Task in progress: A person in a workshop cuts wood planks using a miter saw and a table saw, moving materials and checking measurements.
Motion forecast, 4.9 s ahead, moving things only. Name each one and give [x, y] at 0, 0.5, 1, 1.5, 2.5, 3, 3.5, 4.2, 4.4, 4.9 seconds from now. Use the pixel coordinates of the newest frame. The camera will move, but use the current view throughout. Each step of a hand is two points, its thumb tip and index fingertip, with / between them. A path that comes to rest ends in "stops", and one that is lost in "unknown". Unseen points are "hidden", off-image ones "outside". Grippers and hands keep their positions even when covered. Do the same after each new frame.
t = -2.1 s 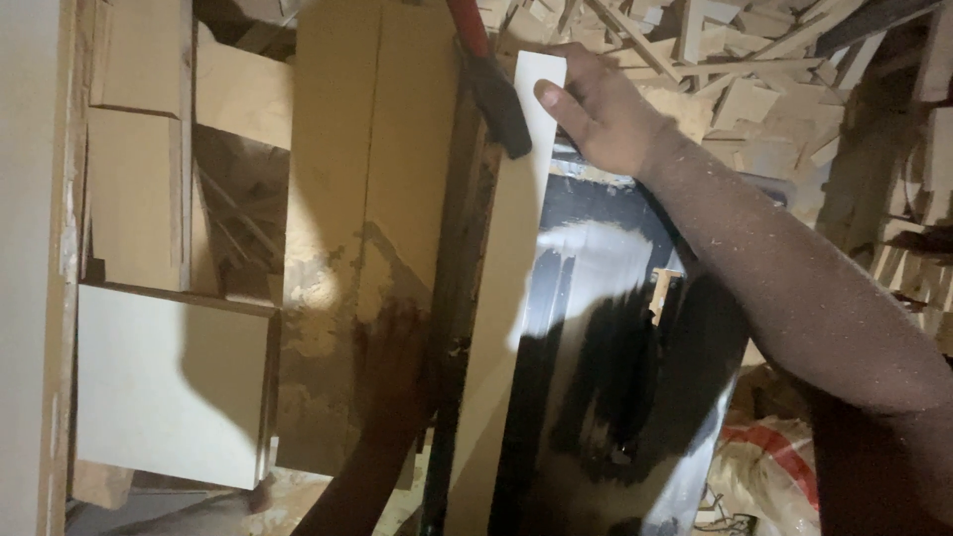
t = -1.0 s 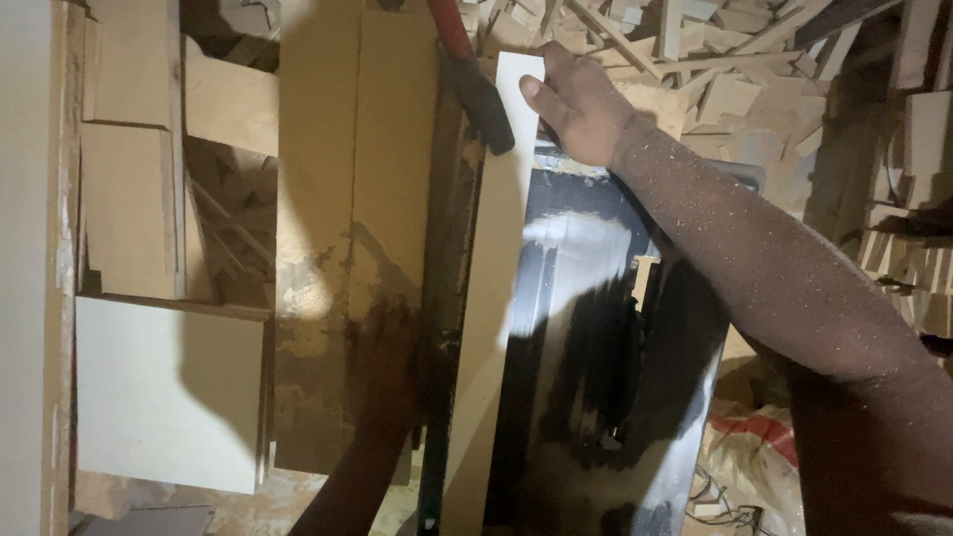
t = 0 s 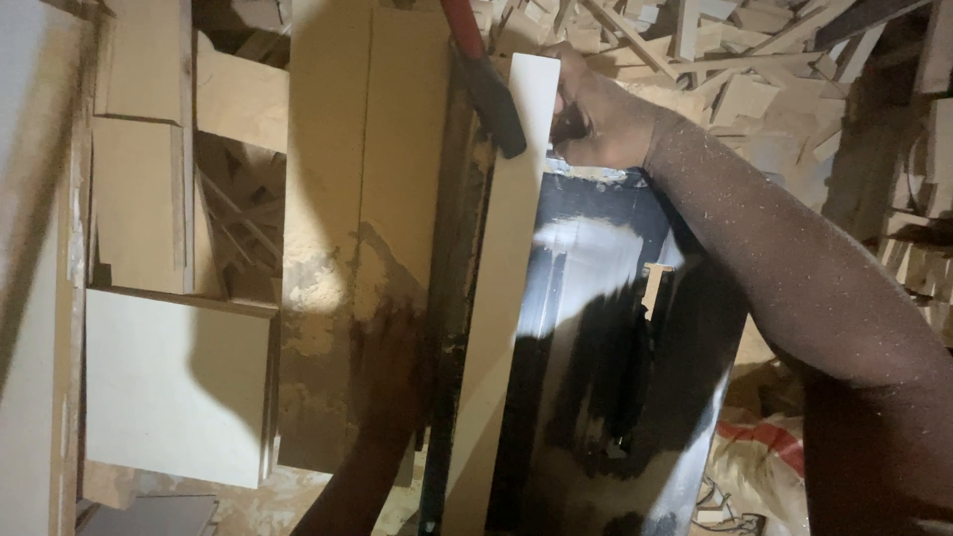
long white wood strip: [502, 290] [502, 290] [504, 287] [501, 243] [501, 243] [468, 421] [465, 433] [468, 423] [467, 428] [465, 437]
left hand: [429, 354]/[419, 313] [429, 347]/[417, 313] [439, 355]/[420, 316] [415, 340]/[413, 298] outside outside/[418, 486] outside outside/[450, 512] outside/[450, 521] outside/[445, 531]
right hand: [553, 152]/[536, 90] [552, 151]/[537, 85] [561, 125]/[552, 87] [782, 338]/[755, 324] outside outside outside outside outside outside

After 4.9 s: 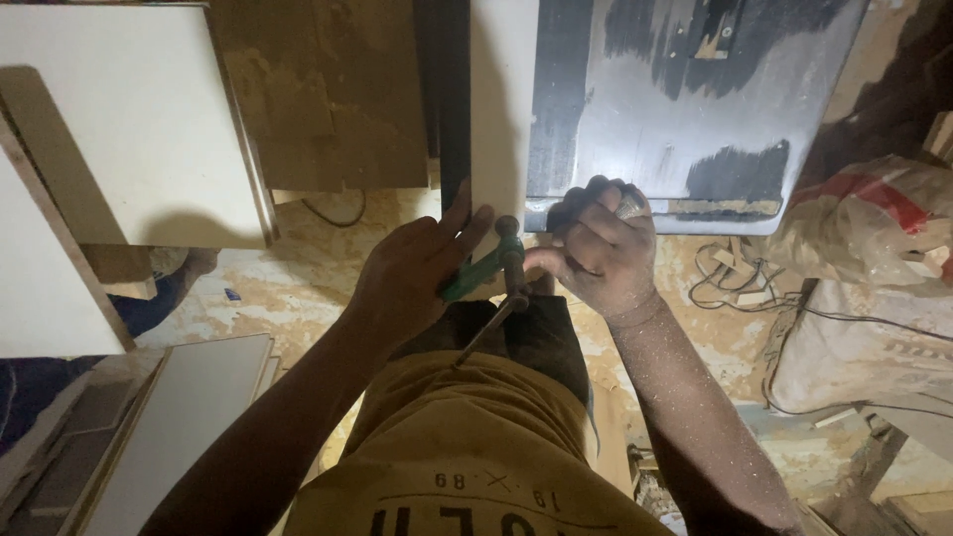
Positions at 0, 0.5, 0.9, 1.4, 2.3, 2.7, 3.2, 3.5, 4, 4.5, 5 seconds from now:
right hand: [515, 252]/[558, 247] [519, 248]/[563, 248] [518, 248]/[562, 246] [518, 249]/[567, 247] [516, 249]/[563, 243] [516, 250]/[565, 247] [517, 257]/[565, 256] [519, 258]/[567, 257] [518, 255]/[541, 228] [514, 257]/[523, 219] [509, 252]/[523, 213]

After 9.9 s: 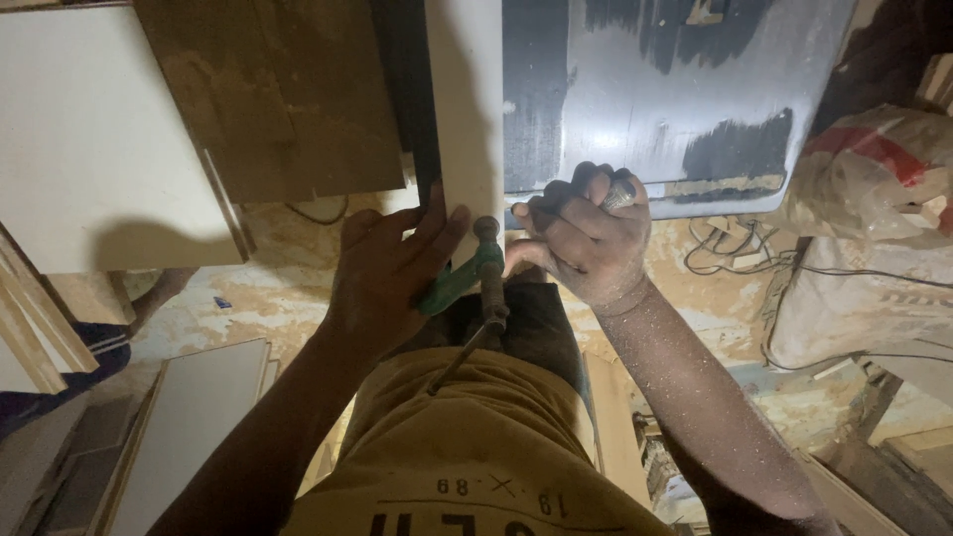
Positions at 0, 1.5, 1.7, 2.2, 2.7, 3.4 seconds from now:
long white wood strip: [466, 89] [464, 87] [467, 87] [466, 88] [466, 89] [464, 69]
left hand: [456, 257]/[467, 218] [446, 266]/[462, 216] [449, 263]/[465, 217] [454, 267]/[468, 217] [455, 270]/[469, 217] [488, 282]/[469, 223]
right hand: [502, 244]/[524, 217] [497, 257]/[512, 217] [497, 256]/[513, 216] [495, 255]/[517, 215] [496, 261]/[518, 218] [500, 273]/[535, 242]

